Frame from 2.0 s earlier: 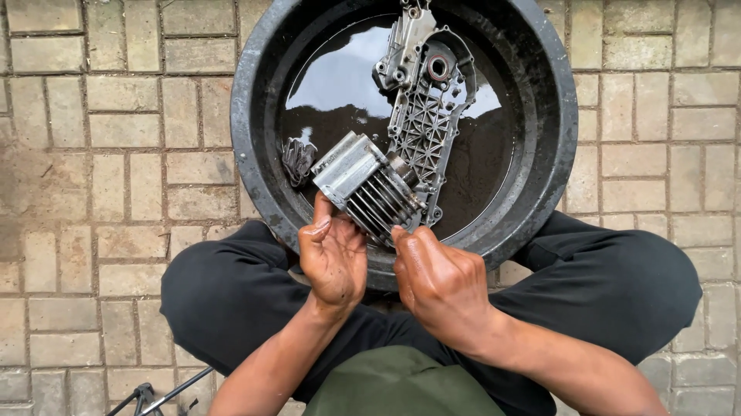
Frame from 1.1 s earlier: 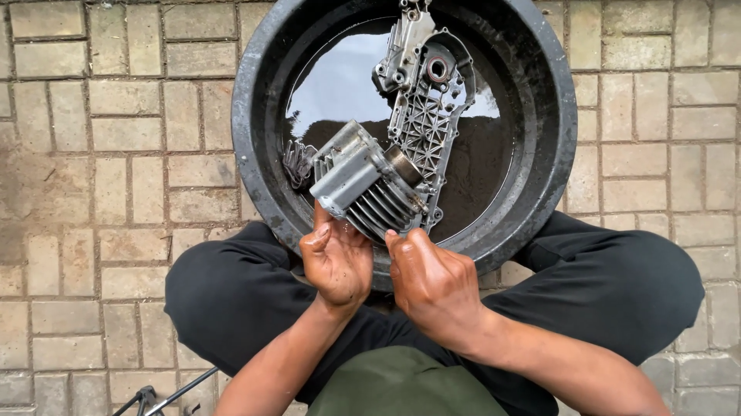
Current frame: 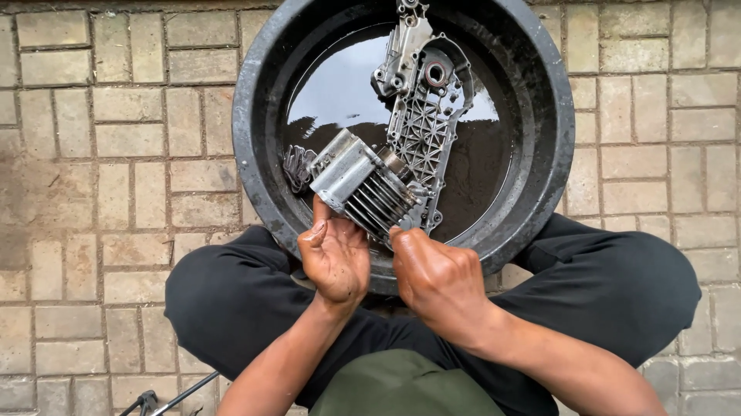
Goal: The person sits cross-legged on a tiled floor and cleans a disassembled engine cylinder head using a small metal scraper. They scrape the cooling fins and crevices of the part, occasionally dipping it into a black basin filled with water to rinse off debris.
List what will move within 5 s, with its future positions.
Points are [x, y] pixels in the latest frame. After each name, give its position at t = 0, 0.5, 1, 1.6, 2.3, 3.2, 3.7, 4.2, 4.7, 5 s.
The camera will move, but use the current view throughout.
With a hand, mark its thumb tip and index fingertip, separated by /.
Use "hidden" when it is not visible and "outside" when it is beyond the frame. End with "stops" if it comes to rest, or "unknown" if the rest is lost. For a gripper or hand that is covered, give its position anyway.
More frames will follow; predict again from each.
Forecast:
finned metal engine cylinder: [364, 186] [370, 189] [375, 193] [373, 192] [372, 192] [379, 201] [387, 211] stops
flat metal scraper: hidden [402, 208] hidden hidden hidden [400, 209] [427, 211] stops
left hand: [320, 224]/[333, 174] [329, 217]/[353, 176] [339, 217]/[363, 190] [336, 216]/[362, 190] [332, 212]/[358, 191] [346, 212]/[371, 202] [351, 207]/[373, 204] [348, 207]/[368, 209] [349, 205]/[365, 213] [360, 206]/[375, 210]
right hand: [397, 240]/[407, 259] [414, 222]/[409, 216] [406, 220]/[404, 216] [404, 219]/[400, 213] [401, 218]/[398, 216] [418, 219]/[414, 216] [409, 214]/[405, 204] [408, 215]/[394, 212] [410, 210]/[396, 210] [408, 207]/[396, 207]

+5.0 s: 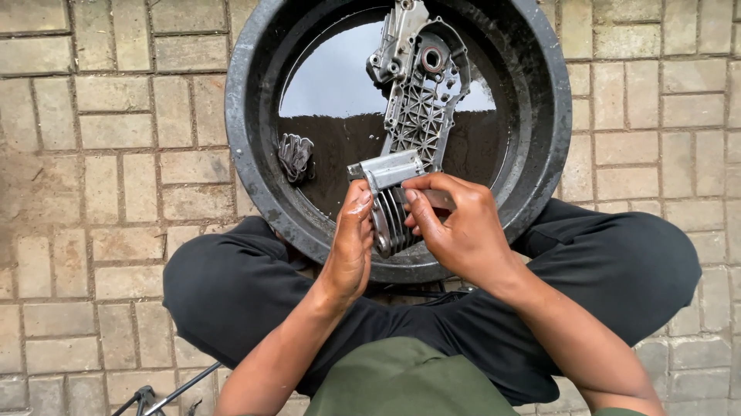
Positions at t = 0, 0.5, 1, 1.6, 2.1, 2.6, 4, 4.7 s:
finned metal engine cylinder: [390, 198] [388, 198] [386, 199] [367, 188] [371, 187] [369, 187] [379, 192] [380, 192]
left hand: [366, 190]/[381, 195] [362, 188]/[377, 195] [361, 193]/[377, 199] [336, 185]/[356, 183] [388, 207]/[360, 177] [327, 184]/[351, 175] [331, 192]/[359, 183] [332, 189]/[366, 183]
right hand: [415, 191]/[402, 191] [416, 194]/[402, 194] [408, 195]/[399, 195] [423, 206]/[417, 198] [421, 205]/[416, 201] [421, 198]/[413, 192] [400, 199]/[390, 197] [406, 200]/[397, 198]

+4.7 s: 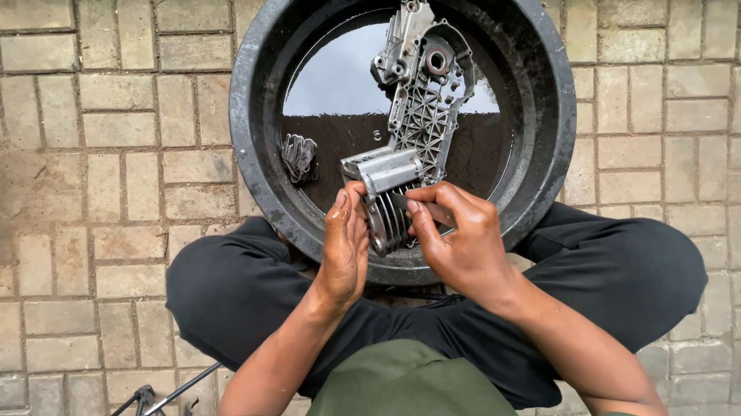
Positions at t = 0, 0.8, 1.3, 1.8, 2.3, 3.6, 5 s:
left hand: [338, 191]/[371, 185] [318, 192]/[357, 183] [329, 193]/[363, 188] [329, 193]/[361, 185] [333, 196]/[364, 189] [349, 247]/[381, 180] [325, 198]/[372, 187]
right hand: [412, 203]/[403, 200] [410, 200]/[403, 197] [415, 199]/[406, 195] [412, 197]/[403, 193] [419, 201]/[409, 195] [415, 289]/[416, 282] [425, 197]/[415, 194]

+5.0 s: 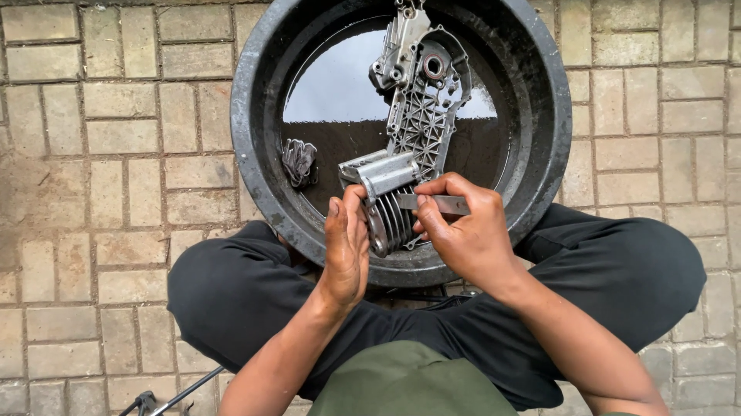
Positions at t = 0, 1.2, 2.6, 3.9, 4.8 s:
finned metal engine cylinder: [384, 199] [381, 196] [401, 195] [391, 197] [388, 200]
flat metal scraper: [433, 203] [429, 204] [389, 257] [444, 211] [434, 213]
left hand: [327, 198]/[373, 188] [329, 202]/[362, 185] [355, 248]/[392, 189] [315, 202]/[386, 181] [322, 198]/[382, 179]
right hand: [425, 197]/[415, 194] [419, 195]/[411, 192] [403, 271]/[410, 266] [429, 201]/[430, 201] [415, 202]/[411, 206]

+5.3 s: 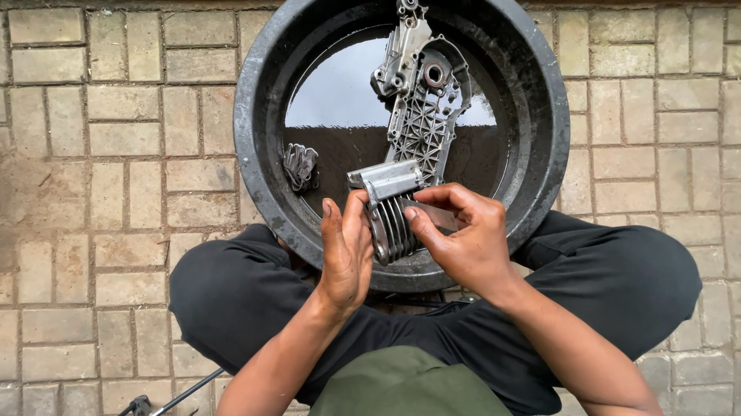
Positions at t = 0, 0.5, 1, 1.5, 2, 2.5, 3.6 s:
finned metal engine cylinder: [391, 208] [392, 209] [392, 210] [387, 208] [413, 202] [412, 200] [406, 209]
flat metal scraper: [431, 215] [437, 212] [440, 212] [444, 210] [395, 255] [373, 279] hidden
left hand: [320, 194]/[386, 183] [338, 200]/[388, 186] [338, 199]/[385, 188] [327, 202]/[381, 189] [329, 230]/[400, 204] [318, 228]/[401, 192] [312, 214]/[399, 184]
right hand: [413, 208]/[415, 199] [430, 195]/[415, 189] [428, 190]/[417, 185] [427, 199]/[422, 190] [403, 263]/[400, 255] [379, 309]/[375, 298] [421, 232]/[432, 188]

